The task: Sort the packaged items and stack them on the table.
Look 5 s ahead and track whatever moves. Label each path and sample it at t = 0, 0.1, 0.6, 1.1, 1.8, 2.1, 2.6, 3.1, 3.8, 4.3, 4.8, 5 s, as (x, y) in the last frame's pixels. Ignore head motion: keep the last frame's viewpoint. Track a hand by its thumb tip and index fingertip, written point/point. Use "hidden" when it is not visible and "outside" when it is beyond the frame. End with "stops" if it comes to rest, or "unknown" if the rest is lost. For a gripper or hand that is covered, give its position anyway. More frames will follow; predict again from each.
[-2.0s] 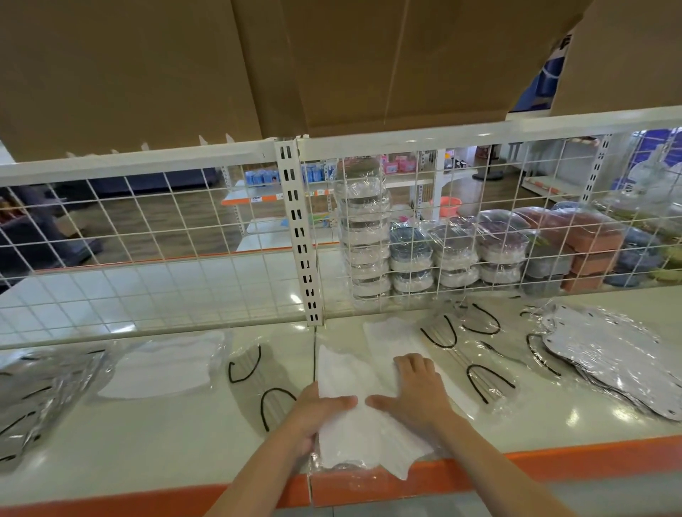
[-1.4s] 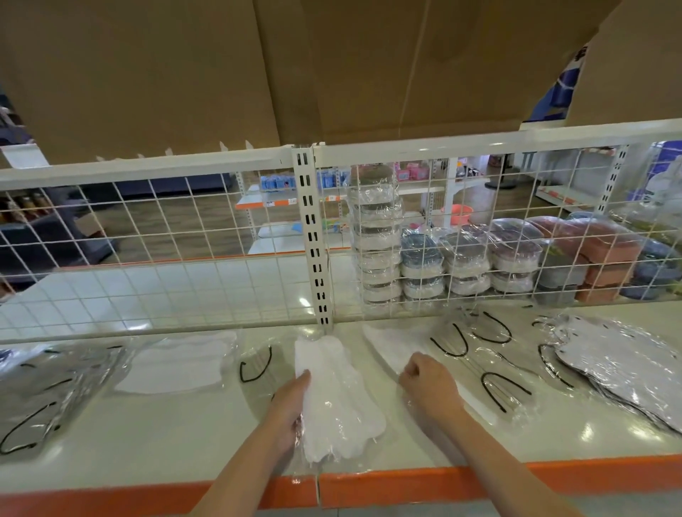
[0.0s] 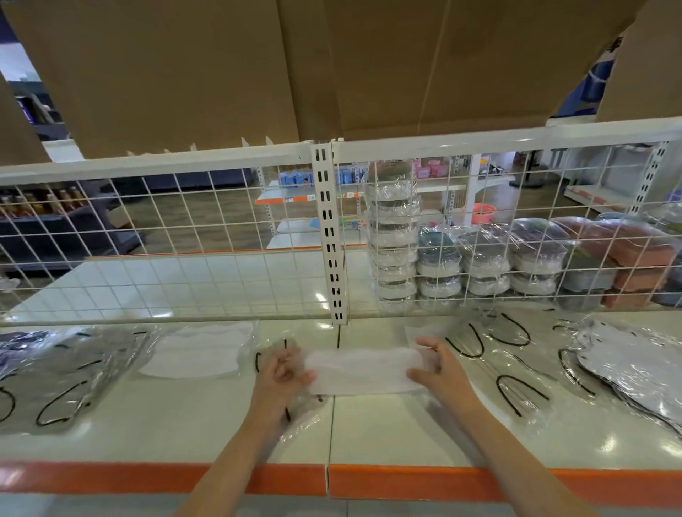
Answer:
stack of packaged white masks: (360, 370) (365, 370) (356, 375) (228, 373) (182, 373) stops
packaged grey masks with black loops: (282, 389) (282, 389) (282, 389) (282, 389) (282, 389) (277, 384) (331, 362) (401, 383) (440, 376) (445, 378) (443, 391) (445, 380)
packaged grey mask with black loops: (496, 368) (496, 368) (496, 368) (496, 368) (496, 368) (496, 368) (496, 368) (493, 371) (435, 384) hidden hidden hidden
packaged grey mask with black loops: (541, 350) (541, 350) (541, 350) (541, 350) (541, 350) (541, 350) (541, 350) (541, 350) (541, 350) (524, 352) (487, 365) (438, 372)
left hand: (319, 377)/(304, 357) (326, 384)/(312, 359) (323, 390)/(306, 354) (185, 370)/(169, 344) (196, 381)/(209, 369) (242, 381)/(255, 374) (342, 364)/(348, 365) (393, 380)/(406, 381) (429, 343)/(446, 364) (438, 372)/(434, 371) (413, 356)/(432, 383) (430, 363)/(441, 380)
right hand: (405, 372)/(413, 342) (406, 372)/(417, 343) (393, 383)/(401, 372) (252, 379)/(258, 375) (243, 350)/(261, 345) (297, 375)/(330, 360) (353, 363)/(360, 369) (486, 394)/(494, 380) (440, 381)/(445, 398) (519, 378)/(523, 356) (481, 359)/(470, 360) (461, 377)/(443, 368)

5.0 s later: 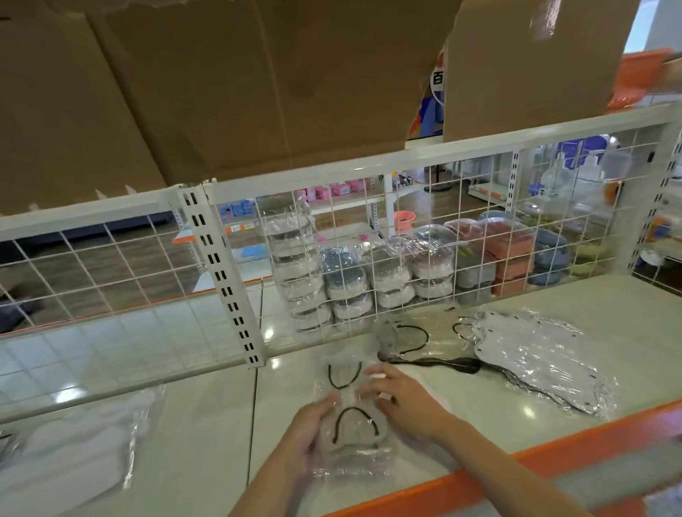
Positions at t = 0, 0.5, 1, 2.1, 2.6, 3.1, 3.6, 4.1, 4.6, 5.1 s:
packaged grey masks with black loops: (352, 410) (338, 410) (346, 407) (289, 395) (300, 401) (289, 406) (85, 484) outside outside outside
left hand: (340, 394)/(355, 407) (337, 411)/(340, 406) (325, 376)/(352, 397) (263, 391)/(258, 381) (254, 415)/(242, 405) (240, 446)/(240, 434) outside outside outside (119, 474)/(134, 458)
right hand: (374, 398)/(356, 394) (418, 364)/(411, 355) (368, 416)/(360, 420) (323, 408)/(324, 396) (340, 393)/(342, 374) (329, 404)/(325, 392) (140, 460)/(149, 460) outside outside (180, 455)/(176, 437)

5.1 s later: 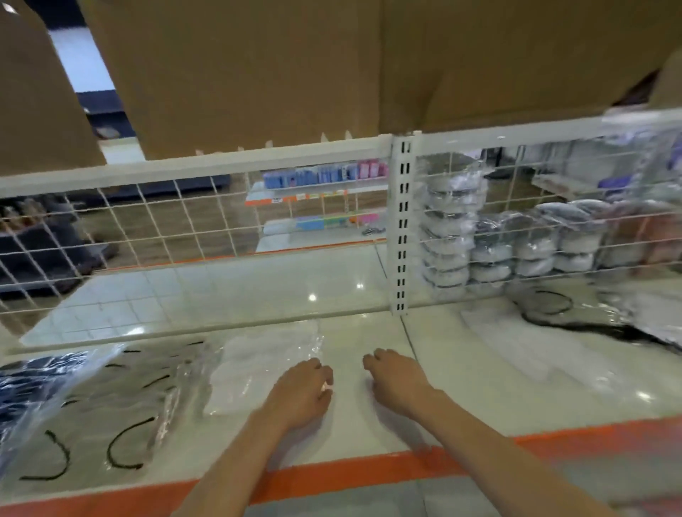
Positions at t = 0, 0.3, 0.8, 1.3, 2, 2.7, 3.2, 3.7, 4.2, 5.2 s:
packaged grey masks with black loops: hidden hidden (591, 301) (586, 316) (539, 346) (524, 348) (518, 357) (500, 317) (481, 310) (526, 364)
packaged grey mask with black loops: hidden hidden hidden hidden (593, 303) (588, 315) (555, 372) (546, 365) (541, 354) hidden
left hand: (331, 378)/(333, 370) (431, 368)/(432, 362) (518, 369)/(521, 376) (522, 359)/(523, 357) (510, 360)/(518, 348) (498, 348)/(513, 349) (503, 331)/(510, 335) (504, 335)/(502, 330) (468, 313)/(467, 321) (514, 357)/(508, 344)
right hand: (379, 372)/(366, 359) (514, 367)/(501, 356) (601, 344)/(586, 337) (590, 344)/(577, 325) (590, 329)/(570, 312) (592, 333)/(580, 322) (555, 345)/(556, 337) (552, 345)/(556, 342) (553, 345)/(567, 341) (546, 332)/(535, 319)

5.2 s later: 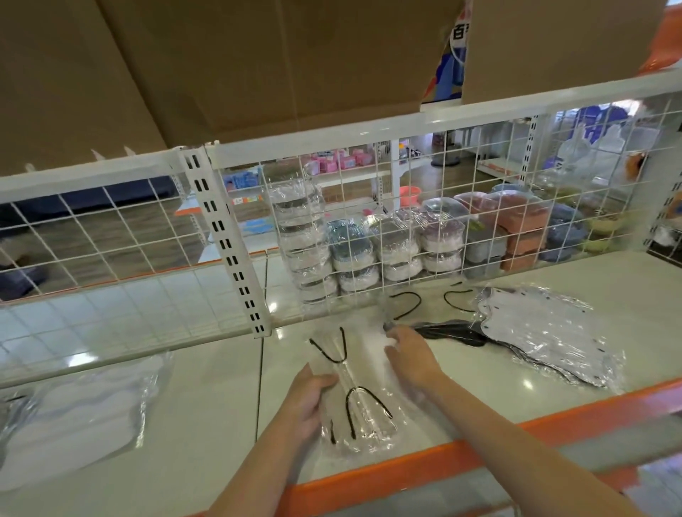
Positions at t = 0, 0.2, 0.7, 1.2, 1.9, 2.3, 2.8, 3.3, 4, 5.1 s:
packaged grey masks with black loops: (352, 389) (337, 377) (337, 380) (348, 387) (331, 371) (333, 386) (313, 324) (264, 347) (261, 390) outside
packaged grey mask with black loops: (432, 304) (432, 303) (428, 323) (363, 373) hidden hidden hidden hidden hidden hidden
packaged grey mask with black loops: hidden hidden hidden (430, 318) (430, 326) (331, 355) hidden hidden hidden hidden
left hand: (342, 381)/(344, 365) (330, 369)/(331, 355) (325, 366)/(330, 362) (338, 364)/(346, 366) (315, 357)/(326, 359) (310, 346)/(334, 359) (318, 351)/(317, 331) (257, 333)/(253, 321) (239, 406)/(206, 398) outside
right hand: (388, 347)/(384, 331) (429, 337)/(421, 305) (435, 356)/(417, 331) (382, 361)/(374, 357) (422, 333)/(415, 325) (361, 367)/(359, 370) (323, 344)/(327, 330) (314, 353)/(329, 336) (311, 375)/(304, 352) outside

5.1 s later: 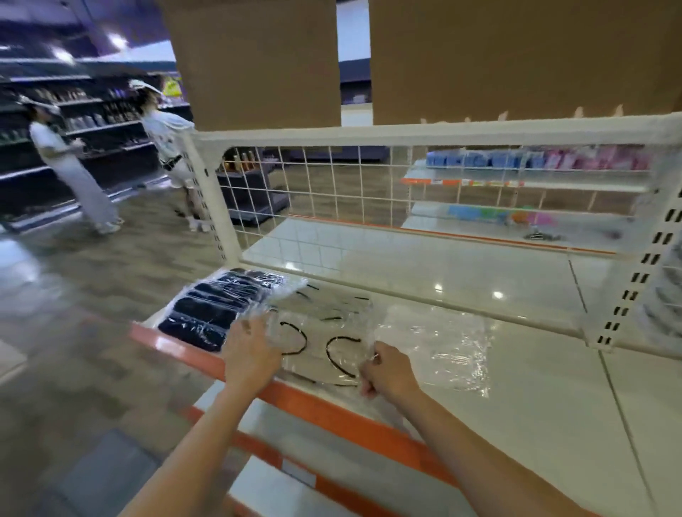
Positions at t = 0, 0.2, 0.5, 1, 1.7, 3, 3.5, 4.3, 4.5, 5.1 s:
packaged grey masks with black loops: (314, 346) (292, 349) (291, 348) (285, 353) stops
left hand: (270, 339)/(263, 321) (281, 363)/(279, 363) (297, 372)/(286, 360) (425, 363)/(419, 352) outside outside outside outside outside outside
right hand: (369, 367)/(368, 366) (338, 360)/(334, 364) (333, 367)/(343, 373) (475, 382)/(464, 360) outside outside outside outside outside outside

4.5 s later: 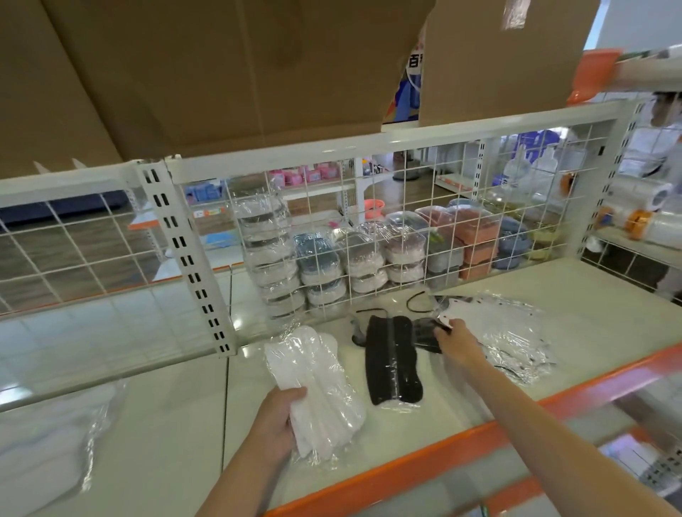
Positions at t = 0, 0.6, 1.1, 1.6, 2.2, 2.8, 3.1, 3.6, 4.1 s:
stack of packaged white masks: (315, 392) (354, 387) (343, 387) (358, 383) (352, 389) (288, 366) (232, 405) (178, 420) (67, 476)
packaged grey mask with black loops: (469, 325) (424, 346) (372, 339) stops
packaged grey mask with black loops: hidden hidden (494, 324) (441, 360) (413, 382) stops
left hand: (315, 393)/(319, 374) (346, 389)/(351, 370) (335, 390)/(339, 374) (354, 387)/(357, 368) (343, 392)/(348, 376) (281, 374)/(276, 354) (204, 417)/(174, 401) (135, 445)/(107, 453) (42, 488)/(16, 486)
right hand: (438, 330)/(447, 327) (434, 355)/(433, 352) (479, 351)/(495, 338) (439, 328)/(438, 332) (468, 355)/(468, 340) (329, 383)/(324, 384) (289, 373)/(282, 351) (250, 390)/(251, 355) (146, 432)/(162, 422)

